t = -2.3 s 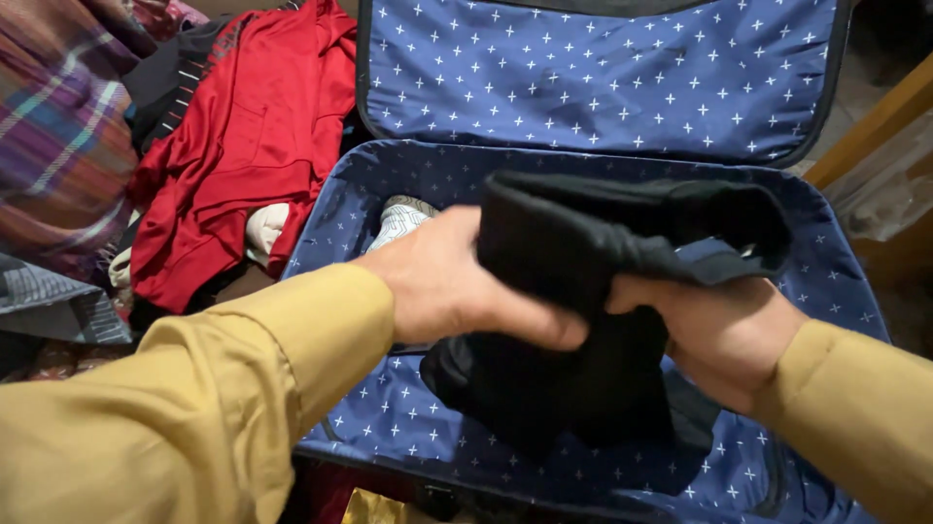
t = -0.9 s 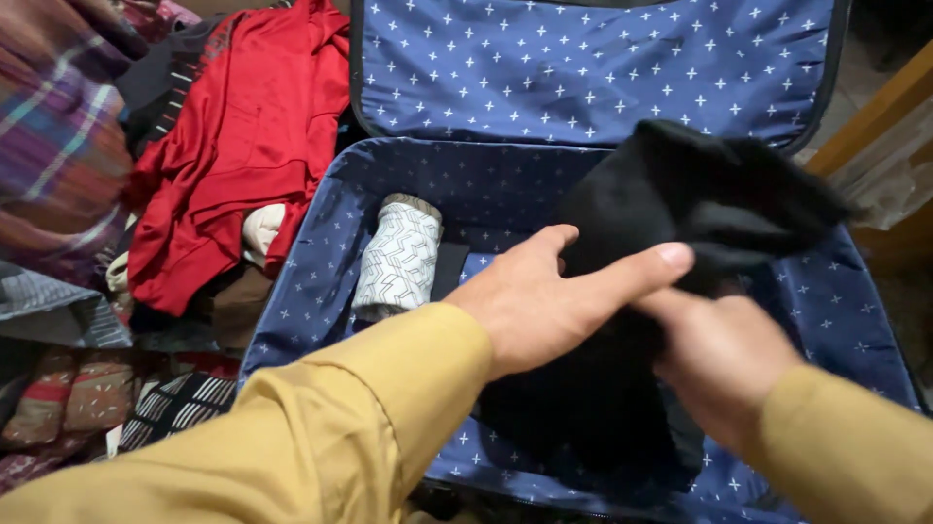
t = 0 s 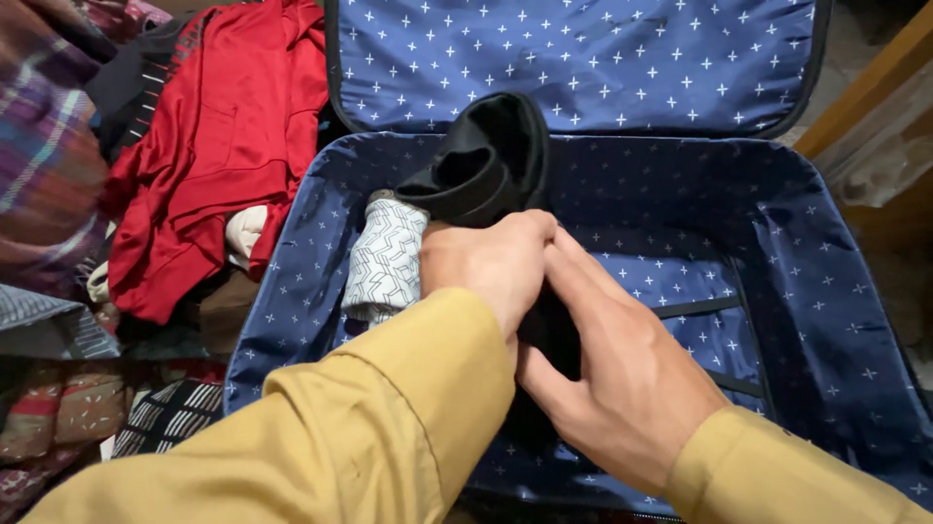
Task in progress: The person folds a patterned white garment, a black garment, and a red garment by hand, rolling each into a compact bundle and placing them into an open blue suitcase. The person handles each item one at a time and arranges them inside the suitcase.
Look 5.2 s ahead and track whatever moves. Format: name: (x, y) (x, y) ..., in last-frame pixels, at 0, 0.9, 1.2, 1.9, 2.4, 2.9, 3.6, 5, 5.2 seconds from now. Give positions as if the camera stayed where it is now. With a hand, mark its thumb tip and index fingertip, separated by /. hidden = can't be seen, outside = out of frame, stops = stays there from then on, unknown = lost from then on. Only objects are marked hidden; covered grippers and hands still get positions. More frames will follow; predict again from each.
black garment: (510, 247) (595, 239) (630, 207) (483, 241) (513, 195) (511, 325) (570, 354) (505, 395) (553, 334)
left hand: (547, 216)/(522, 227) (556, 122)/(580, 167) (519, 108)/(565, 122) (372, 123)/(420, 160) (509, 85)/(519, 68) (518, 221)/(540, 182) (545, 274)/(532, 273) (497, 296)/(497, 351) (553, 372)/(517, 267)
right hand: (519, 349)/(523, 236) (497, 431)/(471, 380) (603, 287)/(608, 270) (811, 308)/(742, 307) (659, 264)/(656, 270) (492, 155)/(465, 173) (586, 262)/(561, 292) (549, 449)/(530, 345) (552, 393)/(569, 365)

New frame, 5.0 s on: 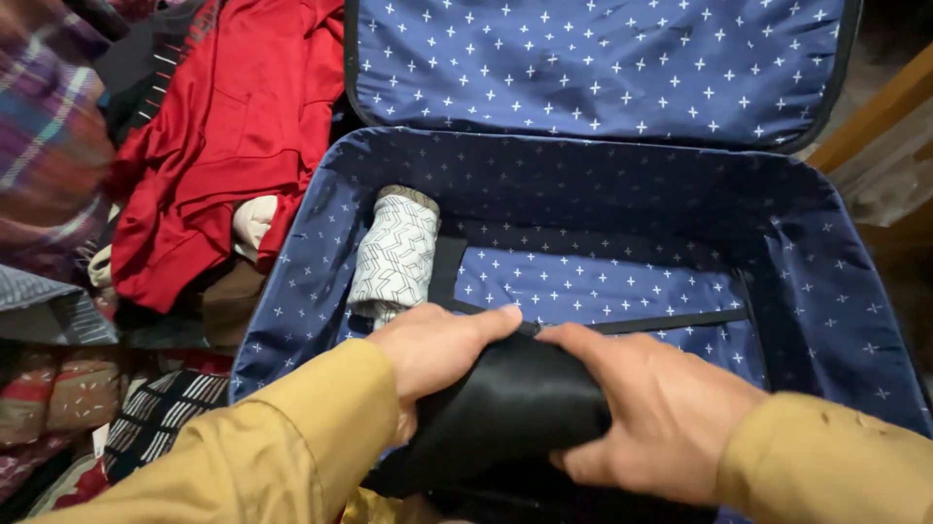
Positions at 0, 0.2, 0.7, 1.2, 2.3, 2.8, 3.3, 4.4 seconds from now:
black garment: (518, 408) (570, 350) (556, 348) (565, 338) (539, 343) (526, 343) (541, 338) (546, 324)
left hand: (515, 309)/(510, 362) (572, 390)/(536, 280) (513, 370)/(493, 307) (531, 265)/(449, 284) (451, 186)/(515, 221) (484, 231)/(471, 243) (504, 216)/(532, 240) (498, 183)/(518, 204)
right hand: (562, 465)/(543, 357) (567, 409)/(582, 380) (551, 402)/(565, 296) (569, 315)/(581, 307) (553, 306)/(523, 332) (538, 305)/(545, 304) (540, 294)/(510, 326) (567, 269)/(528, 319)

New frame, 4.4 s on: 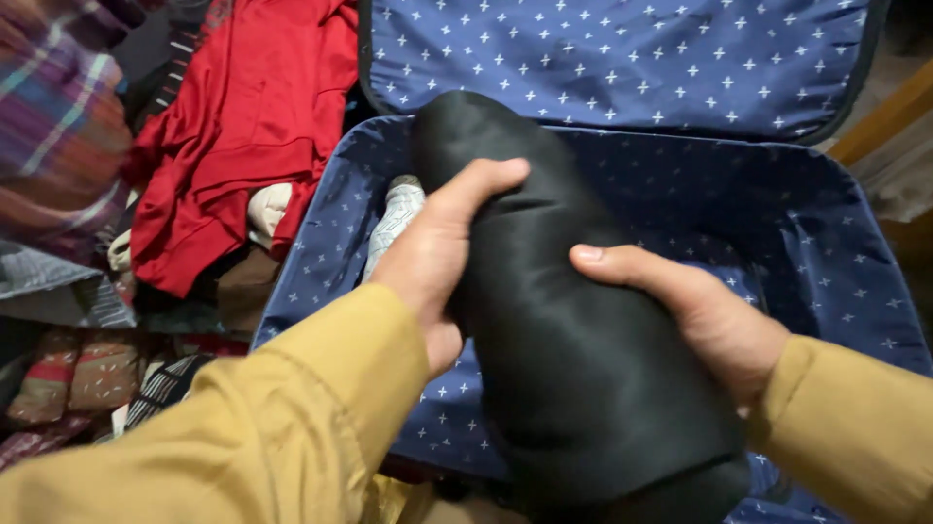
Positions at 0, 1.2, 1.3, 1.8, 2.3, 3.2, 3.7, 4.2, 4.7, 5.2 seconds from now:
black garment: (561, 313) (537, 301) (549, 290) (552, 295) (504, 219) (549, 270) (546, 265) (528, 245) (527, 248) (523, 251)
left hand: (516, 168)/(534, 191) (469, 164)/(523, 190) (477, 161)/(538, 185) (531, 180)/(571, 221) (449, 138)/(502, 157) (544, 198)/(544, 215) (541, 233)/(507, 267) (524, 234)/(548, 264) (519, 240)/(505, 268) (513, 259)/(516, 311)
right hand: (585, 257)/(542, 307) (589, 226)/(543, 275) (605, 223)/(539, 284) (565, 254)/(526, 300) (643, 270)/(629, 351) (567, 263)/(528, 281) (563, 260)/(530, 282) (548, 236)/(521, 265) (535, 228)/(518, 264) (534, 245)/(519, 275)

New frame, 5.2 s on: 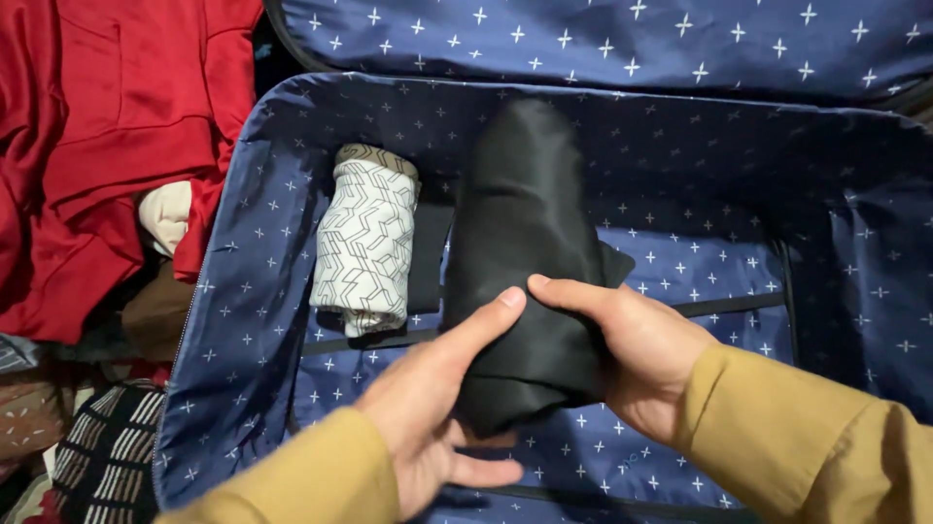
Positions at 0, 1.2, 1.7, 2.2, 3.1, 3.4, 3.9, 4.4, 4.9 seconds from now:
black garment: (525, 262) (487, 231) (478, 219) (459, 229) (478, 248) (466, 225) stops
left hand: (510, 305)/(514, 351) (485, 275)/(458, 272) (476, 252)/(452, 249) (454, 258)/(433, 259) (433, 287)/(408, 321) (479, 325)/(441, 260) (430, 344)/(381, 276) (259, 379)/(204, 286) (20, 248)/outside
right hand: (541, 278)/(519, 303) (504, 253)/(486, 270) (514, 247)/(524, 237) (542, 307)/(542, 273) (550, 333)/(539, 315) (548, 332)/(537, 308) (543, 365)/(532, 323) (373, 438)/(373, 368) (141, 379)/(179, 346)

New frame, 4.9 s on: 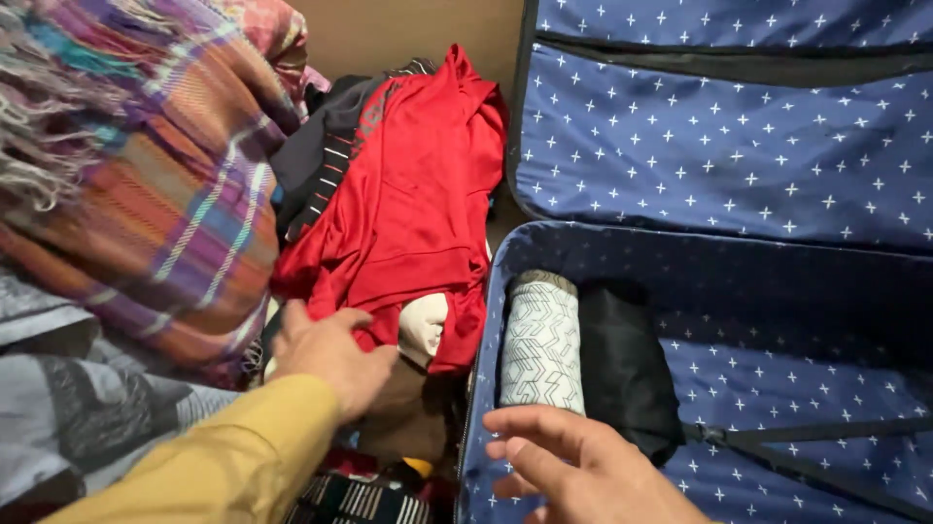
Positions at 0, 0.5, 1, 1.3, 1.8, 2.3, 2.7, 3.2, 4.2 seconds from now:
red hoodie: (408, 218) (408, 218) (404, 215) (479, 249) (635, 367) (729, 441) (706, 506) outside (810, 512)
left hand: (392, 355)/(365, 322) (368, 366)/(348, 333) (384, 325)/(368, 329) (608, 428)/(595, 447) (490, 375)/(520, 407) (577, 360)/(594, 326) (614, 364)/(658, 358) (882, 483)/(912, 516) (828, 435)/(804, 456)
right hand: (506, 444)/(493, 428) (517, 407)/(509, 405) (521, 394)/(515, 395) (579, 343)/(546, 383) (760, 425)/(671, 386) outside outside outside/(849, 390) outside

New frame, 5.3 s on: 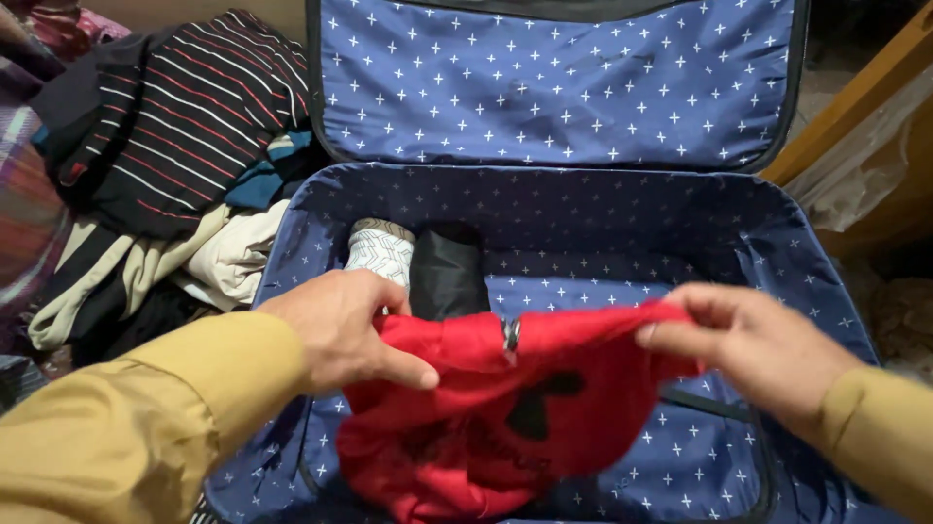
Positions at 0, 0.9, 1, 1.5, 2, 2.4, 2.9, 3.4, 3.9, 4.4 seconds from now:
red hoodie: (503, 400) (506, 381) (524, 380) (506, 347) (602, 261) (553, 308) (583, 262) (530, 321) (517, 322) (485, 374)
left hand: (427, 382)/(395, 348) (553, 296)/(592, 294) (547, 294)/(537, 272) (574, 230)/(561, 196) (588, 143)/(594, 114) (526, 198)/(492, 188) (502, 97)/(507, 88) (456, 211)/(438, 254) (467, 111)/(505, 167) (536, 256)/(511, 285)
right hand: (638, 336)/(634, 342) (595, 326)/(572, 300) (606, 309)/(573, 290) (602, 309)/(579, 253) (812, 100)/(762, 99) (679, 294)/(691, 261) (681, 302)/(692, 273) (717, 291)/(750, 295) (569, 335)/(567, 296) (564, 294)/(565, 263)

